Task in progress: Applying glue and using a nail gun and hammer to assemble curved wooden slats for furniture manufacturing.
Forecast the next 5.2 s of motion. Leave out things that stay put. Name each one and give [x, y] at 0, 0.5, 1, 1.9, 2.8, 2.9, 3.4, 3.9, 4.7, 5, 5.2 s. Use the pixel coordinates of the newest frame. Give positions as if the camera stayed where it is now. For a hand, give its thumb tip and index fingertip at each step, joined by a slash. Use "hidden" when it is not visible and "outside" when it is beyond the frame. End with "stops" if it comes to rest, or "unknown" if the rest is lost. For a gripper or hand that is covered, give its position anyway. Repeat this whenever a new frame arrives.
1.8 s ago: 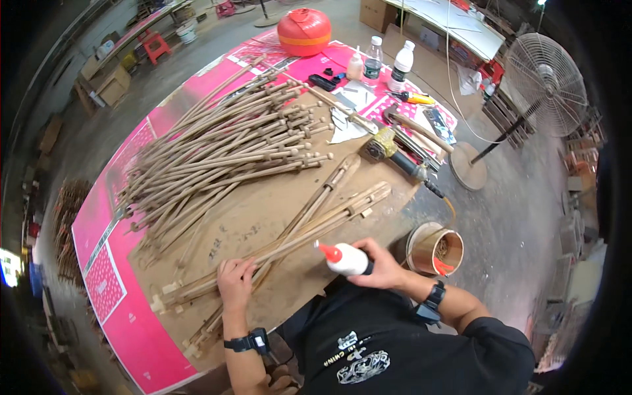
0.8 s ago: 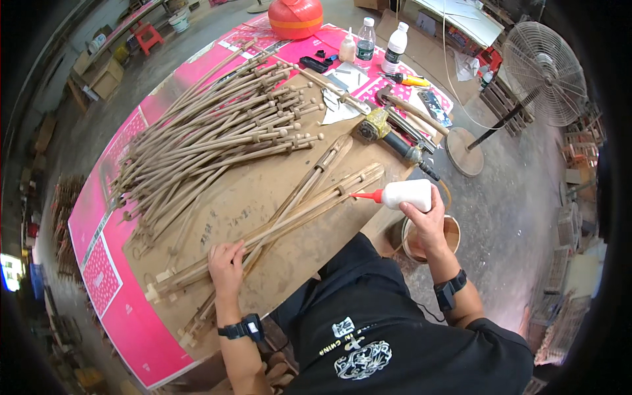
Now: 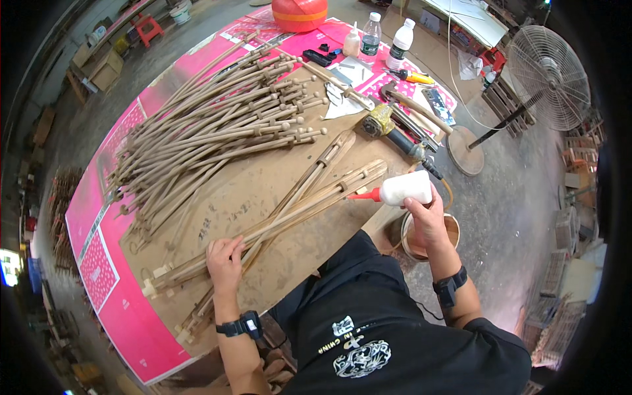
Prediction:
white glue bottle with red nozzle: [402, 190] [406, 182] [395, 189] [381, 193] [379, 200] [371, 208] [311, 234] [308, 238] [246, 260] [200, 274] [195, 277]
crossed wooden slat and rod assembly: [272, 224] [271, 224] [272, 224] [271, 224] [267, 229] [266, 229] [257, 234] [255, 235] [225, 259] [209, 274] [231, 261]
left hand: [242, 247]/[240, 239] [242, 246]/[240, 239] [241, 246]/[239, 239] [241, 245]/[239, 238] [242, 244]/[240, 238] [243, 244]/[241, 238] [244, 242]/[241, 236] [245, 242]/[243, 235] [255, 244]/[251, 234] [248, 245]/[242, 233] [249, 238]/[244, 222]
right hand: [409, 200]/[411, 178] [410, 193]/[408, 175] [383, 202]/[397, 180] [369, 203]/[384, 184] [366, 211]/[381, 189] [357, 223]/[373, 196] [306, 251]/[311, 219] [315, 243]/[306, 221] [254, 279]/[244, 236] [211, 285]/[193, 260] [212, 275]/[186, 261]

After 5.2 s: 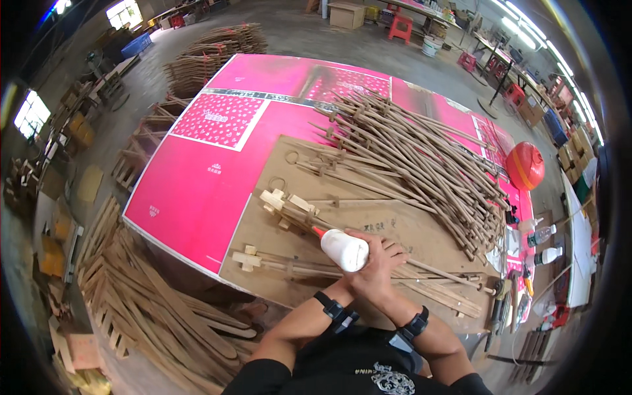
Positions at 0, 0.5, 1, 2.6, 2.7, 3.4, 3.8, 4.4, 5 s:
white glue bottle with red nozzle: [343, 249] [334, 241] [334, 241] [412, 304] stops
yellow and black pneumatic nail gun: [500, 298] [500, 298] [500, 298] [500, 298] [500, 298] [500, 298] [497, 295] [512, 286] [448, 281]
crossed wooden slat and rod assembly: [360, 265] [362, 262] [360, 262] [405, 275] [405, 276] [404, 275] [399, 275] stops
left hand: [394, 269]/[404, 257] [398, 266]/[410, 253] [399, 267]/[409, 253] [384, 269]/[391, 264] [383, 269]/[390, 264] [381, 268]/[388, 263] [382, 269]/[389, 264] [386, 272]/[392, 266] [388, 270]/[393, 266]
right hand: [351, 261]/[357, 234] [333, 256]/[343, 228] [332, 253]/[343, 228] [419, 311]/[400, 329] [421, 312]/[403, 331] [468, 321]/[451, 330] [489, 311]/[505, 302] [502, 295]/[508, 288] [440, 301]/[441, 288]

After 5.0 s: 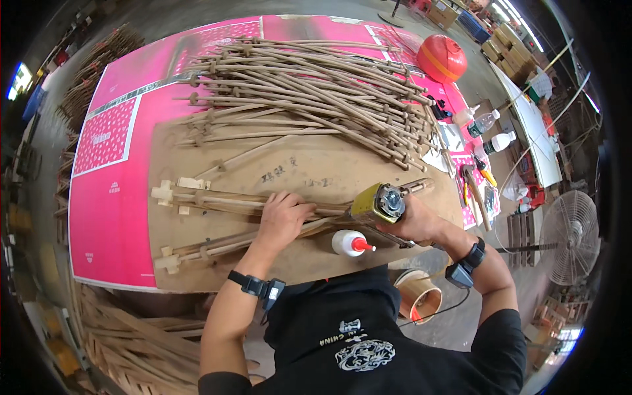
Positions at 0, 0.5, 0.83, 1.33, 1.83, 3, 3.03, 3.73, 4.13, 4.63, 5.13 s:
white glue bottle with red nozzle: [350, 243] [350, 243] [350, 243] [350, 243] [350, 243] [350, 243] [350, 243] [350, 243] [364, 232] [380, 219] [395, 207]
yellow and black pneumatic nail gun: [381, 204] [381, 204] [380, 203] [382, 205] [382, 208] [453, 197] [451, 197] [460, 207] stops
crossed wooden slat and rod assembly: [321, 215] [320, 215] [322, 215] [321, 216] [323, 215] [322, 209] [322, 209] [309, 192] [261, 272] [239, 288] [262, 299]
left hand: [309, 214]/[312, 208] [309, 214]/[313, 208] [309, 214]/[313, 209] [309, 213]/[312, 208] [309, 214]/[312, 208] [297, 235]/[304, 195] [297, 234]/[305, 195] [283, 244]/[285, 184] [248, 310]/[228, 272] [251, 319]/[218, 292] [257, 322]/[233, 297]
right hand: [380, 229]/[377, 214] [381, 227]/[377, 214] [382, 224]/[377, 212] [381, 225]/[377, 213] [383, 228]/[383, 219] [446, 219]/[459, 201] [444, 219]/[459, 201] [422, 239]/[432, 216] [387, 282]/[397, 245] [334, 250]/[338, 224] [385, 236]/[407, 212]

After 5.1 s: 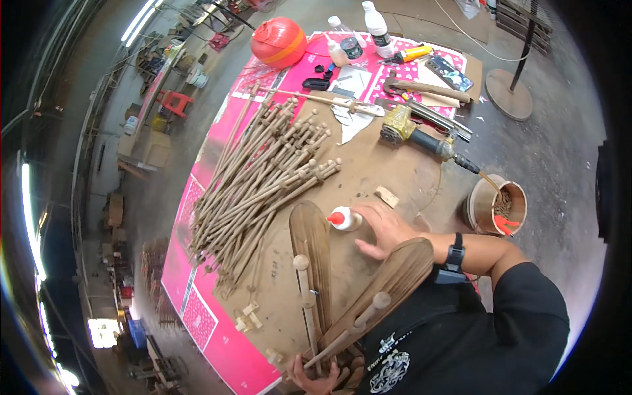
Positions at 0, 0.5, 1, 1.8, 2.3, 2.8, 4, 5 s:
crossed wooden slat and rod assembly: [324, 346] [350, 338] [358, 325] [383, 313] [390, 309] [370, 308] [349, 293] [349, 289]
left hand: [333, 361]/[298, 356] [344, 355]/[317, 344] [362, 320]/[342, 295] [385, 306]/[375, 289] [382, 297]/[379, 285] [350, 299]/[346, 287] [326, 278]/[328, 271] [320, 278]/[325, 269]
right hand: [362, 244]/[356, 212] [379, 321]/[357, 319] [368, 310]/[352, 310] [412, 281]/[406, 277] [490, 213]/[486, 209] [492, 205]/[491, 203] [489, 212]/[491, 210] [495, 209]/[497, 207]

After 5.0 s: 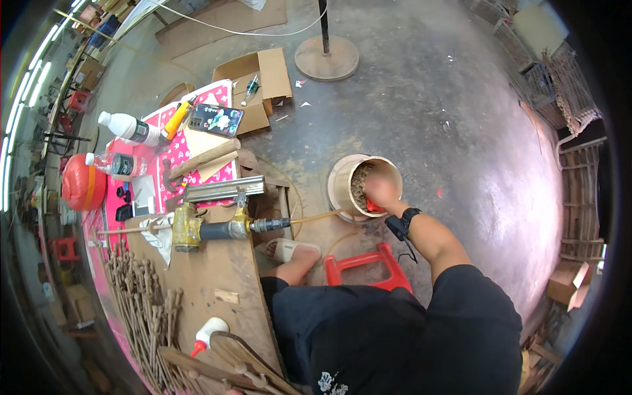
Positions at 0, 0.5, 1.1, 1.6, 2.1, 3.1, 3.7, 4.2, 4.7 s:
crossed wooden slat and rod assembly: [259, 380] [263, 384] [268, 384] [265, 382] [269, 383] outside outside outside outside
thin tan rubber band: hidden hidden hidden hidden hidden hidden hidden [232, 366] [179, 345]
left hand: [227, 390]/[231, 375] [233, 384]/[240, 371] [234, 386]/[244, 374] [233, 383]/[243, 372] [232, 385]/[242, 373] outside/[237, 370] outside/[235, 372] outside/[243, 373] outside/[254, 376]
right hand: [364, 189]/[366, 184] [371, 186]/[371, 181] [368, 195]/[364, 185] [365, 200]/[364, 197] [361, 188]/[363, 186] [239, 372]/[224, 360] [239, 361]/[233, 356] [225, 357]/[228, 368] [193, 370]/[158, 328]

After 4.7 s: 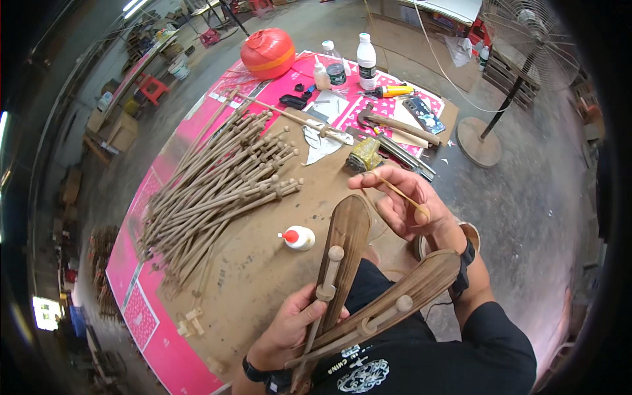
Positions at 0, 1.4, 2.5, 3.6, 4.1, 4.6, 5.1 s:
crossed wooden slat and rod assembly: [318, 341] [347, 308] [305, 297] [183, 337] [155, 360] [163, 347] [166, 351]
left hand: [321, 301]/[337, 291] [349, 300]/[351, 290] [288, 305]/[271, 274] outside [218, 388]/[216, 394] [220, 383]/[214, 391] outside
right hand: [414, 216]/[360, 178] [363, 233]/[360, 222] [314, 349]/[302, 338] [284, 369]/[284, 361] [318, 329]/[309, 306] [314, 302]/[311, 295] [311, 299]/[311, 291]

